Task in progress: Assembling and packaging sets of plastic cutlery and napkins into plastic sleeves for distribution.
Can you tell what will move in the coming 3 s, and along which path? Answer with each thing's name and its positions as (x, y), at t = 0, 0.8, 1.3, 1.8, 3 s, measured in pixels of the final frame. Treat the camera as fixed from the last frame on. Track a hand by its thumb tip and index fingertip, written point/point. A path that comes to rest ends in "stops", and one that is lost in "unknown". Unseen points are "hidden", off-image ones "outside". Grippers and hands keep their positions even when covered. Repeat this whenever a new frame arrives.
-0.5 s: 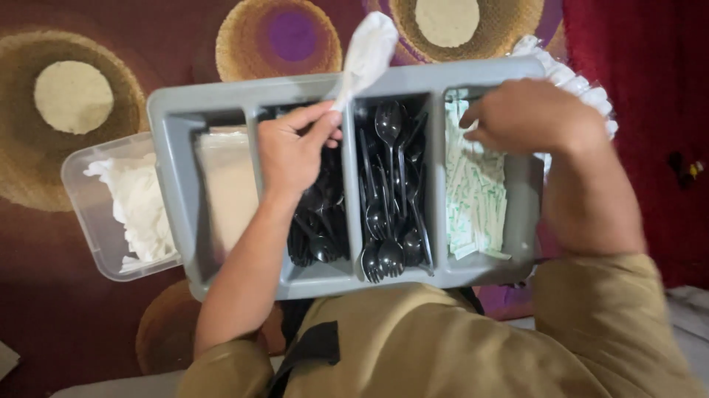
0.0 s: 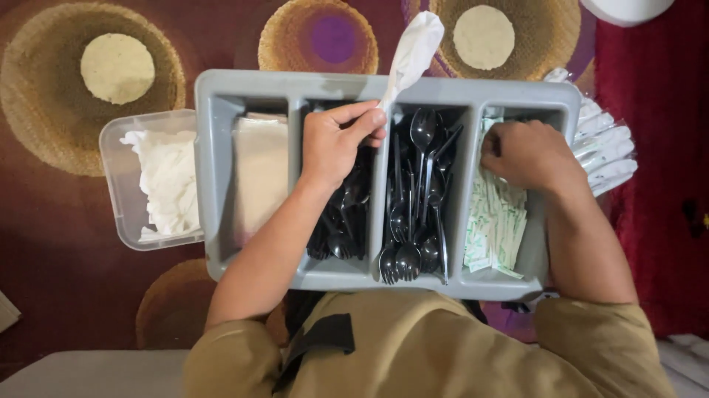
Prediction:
napkin-wrapped cutlery set: (409, 61) (405, 56) (414, 63) (432, 73) (446, 86)
green-and-white toothpick packet: hidden hidden (508, 132) (430, 109) (429, 120)
left hand: (382, 112)/(379, 102) (380, 110)/(376, 100) (388, 115)/(390, 108) (402, 129)/(399, 114) (415, 144)/(415, 129)
right hand: (484, 154)/(492, 148) (484, 163)/(491, 156) (503, 141)/(517, 152) (427, 116)/(459, 87) (422, 126)/(437, 110)

